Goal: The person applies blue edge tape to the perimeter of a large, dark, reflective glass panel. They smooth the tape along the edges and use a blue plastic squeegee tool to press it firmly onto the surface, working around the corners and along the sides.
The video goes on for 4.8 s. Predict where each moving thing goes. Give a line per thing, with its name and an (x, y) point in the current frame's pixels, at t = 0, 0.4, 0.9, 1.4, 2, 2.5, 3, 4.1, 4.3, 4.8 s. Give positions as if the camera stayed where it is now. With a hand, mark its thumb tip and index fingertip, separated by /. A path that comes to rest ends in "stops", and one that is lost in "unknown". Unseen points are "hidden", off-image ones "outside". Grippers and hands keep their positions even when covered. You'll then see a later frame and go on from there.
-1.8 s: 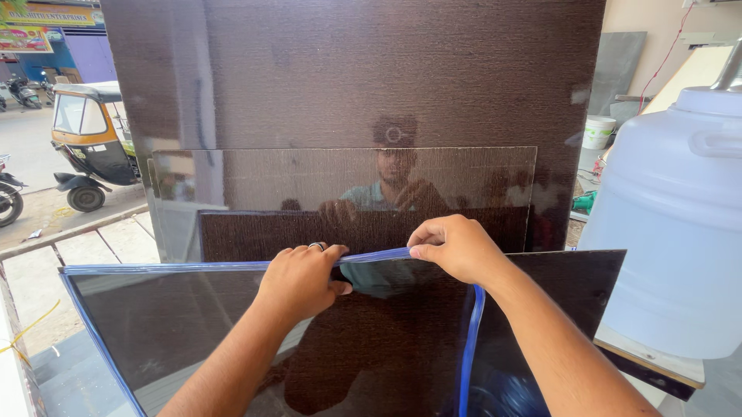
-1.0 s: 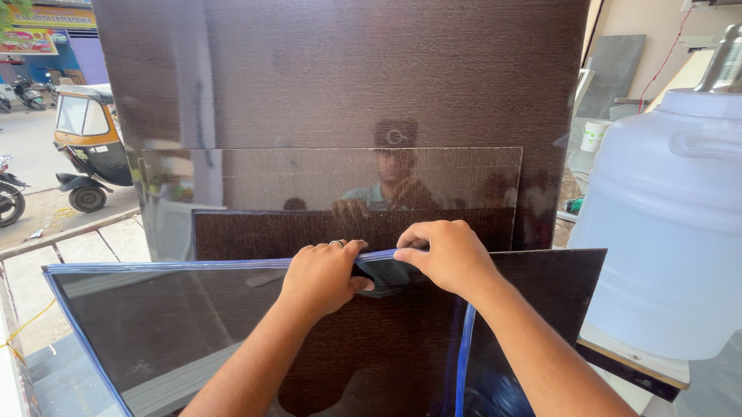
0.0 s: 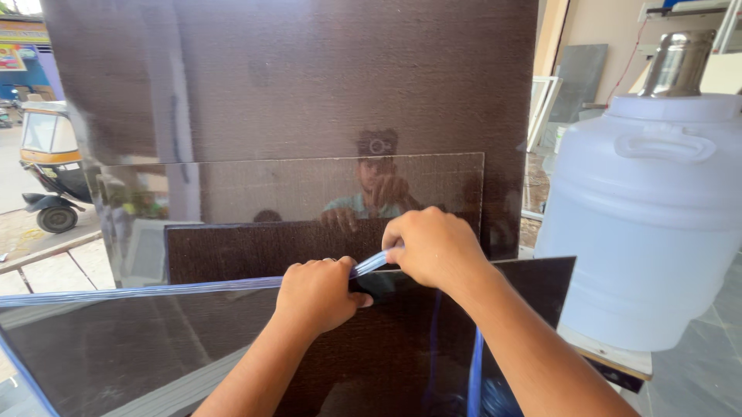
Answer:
dark glass panel: (325, 365) (346, 366) (327, 365) (301, 358) (314, 363) (297, 370) (205, 388) (193, 399) (193, 397) (207, 399)
blue edge strip: (369, 265) (386, 261) (398, 260) (363, 258) (348, 256) (340, 261) (210, 285) (285, 265) (289, 262) (303, 260)
left hand: (368, 304)/(344, 279) (388, 294)/(372, 259) (389, 292)/(375, 239) (315, 291)/(292, 254) (278, 300)/(253, 247) (237, 300)/(217, 268) (149, 316)/(132, 270) (262, 302)/(247, 251) (272, 304)/(247, 274) (300, 305)/(287, 242)
right hand: (387, 260)/(392, 252) (396, 266)/(397, 257) (423, 260)/(417, 249) (424, 252)/(421, 244) (428, 249)/(426, 238) (429, 252)/(427, 239) (286, 285)/(286, 278) (322, 263)/(322, 250) stops

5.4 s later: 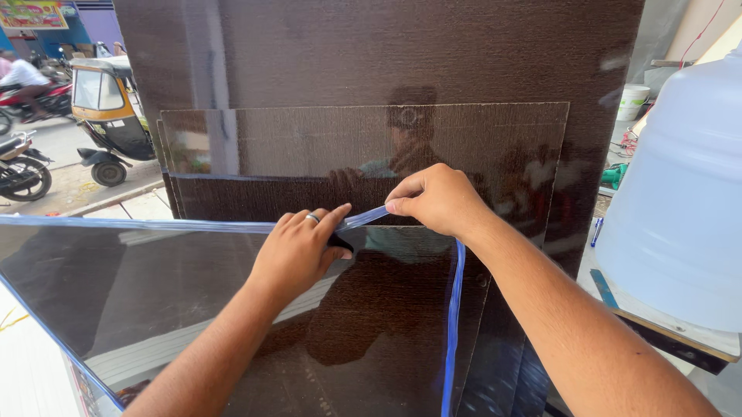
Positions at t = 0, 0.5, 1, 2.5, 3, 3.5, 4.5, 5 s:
dark glass panel: (267, 336) (218, 311) (217, 316) (256, 316) (266, 315) (265, 321) (277, 317) (276, 312)
blue edge strip: (365, 217) (379, 224) (395, 225) (368, 235) (364, 237) (371, 234) (374, 227) (371, 225)
left hand: (350, 256)/(343, 203) (390, 264)/(366, 228) (392, 267)/(390, 198) (476, 267)/(453, 227) (477, 275)/(445, 246) (481, 270)/(457, 234) (474, 230)/(468, 222) (466, 231)/(468, 218)
right hand: (388, 210)/(389, 207) (391, 220)/(391, 214) (413, 219)/(410, 210) (476, 235)/(471, 224) (497, 229)/(491, 221) (500, 231)/(493, 224) (573, 300)/(586, 272) (600, 315)/(601, 310)

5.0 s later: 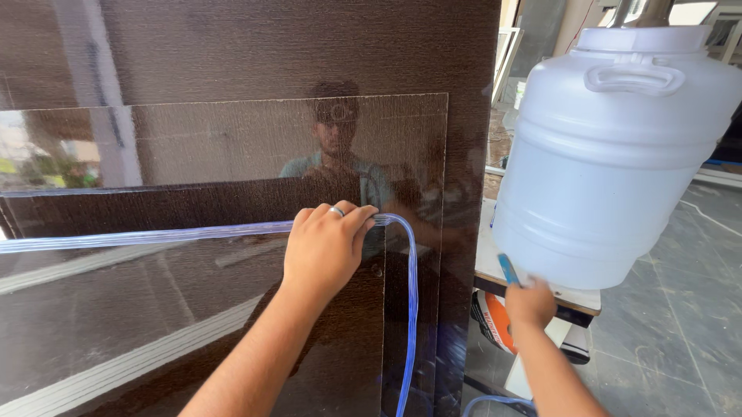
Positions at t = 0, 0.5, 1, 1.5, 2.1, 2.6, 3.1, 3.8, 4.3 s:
dark glass panel: (168, 330) (155, 336) (160, 332) (155, 330) (165, 324) (159, 333) (153, 340) (150, 341) (159, 334)
blue edge strip: (272, 227) (270, 230) (328, 219) (263, 225) (271, 229) stops
small blue blade tool: (510, 272) (376, 194) (373, 188) (431, 191) (384, 230) (381, 225) (381, 217) (410, 228) (398, 192)
left hand: (368, 223)/(370, 210) (364, 238)/(362, 198) (315, 230)/(296, 205) (368, 218)/(364, 212) (372, 220)/(368, 212) (372, 221)/(366, 213) (372, 223)/(366, 217) (372, 220)/(367, 216) (375, 225)/(372, 217)
right hand: (510, 286)/(511, 282) (393, 211)/(391, 196) (386, 203)/(379, 197) (421, 213)/(424, 200) (380, 253)/(389, 241) (381, 243)/(386, 256) (381, 234)/(385, 242) (412, 253)/(416, 261) (406, 214)/(412, 215)

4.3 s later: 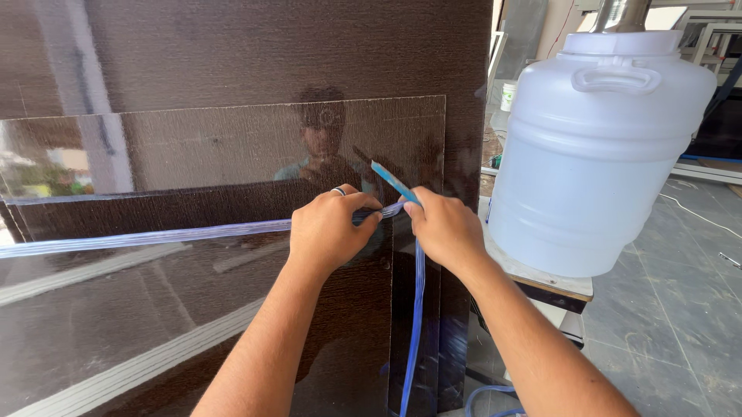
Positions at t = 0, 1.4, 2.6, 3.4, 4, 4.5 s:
dark glass panel: (174, 330) (162, 333) (163, 333) (165, 333) (162, 335) (154, 341)
small blue blade tool: (398, 185) (381, 202) (396, 211) (388, 205) (386, 204) (394, 211)
right hand: (407, 205)/(412, 207) (390, 221)/(393, 213) (404, 218)/(401, 223) (398, 216)/(407, 223) (401, 219)/(406, 231) (405, 219)/(409, 231)

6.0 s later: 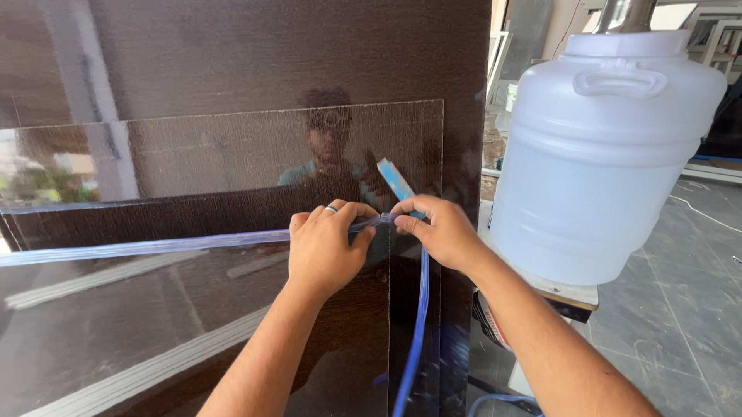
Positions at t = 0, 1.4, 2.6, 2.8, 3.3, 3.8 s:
dark glass panel: (174, 336) (180, 328) (180, 334) (173, 338) (152, 347) (175, 353)
blue edge strip: (272, 236) (280, 230) (281, 232) (279, 229) (271, 221) (283, 216)
small blue blade tool: (399, 185) (410, 217) (504, 270) stops
left hand: (371, 232)/(370, 217) (353, 245)/(371, 203) (353, 239)/(371, 205) (355, 238)/(371, 204) (359, 238)/(366, 197) (248, 249)/(231, 212)
right hand: (395, 222)/(393, 216) (395, 249)/(395, 227) (500, 275)/(518, 260) (515, 279)/(521, 263) (391, 262)/(395, 242) (381, 291)/(387, 288)

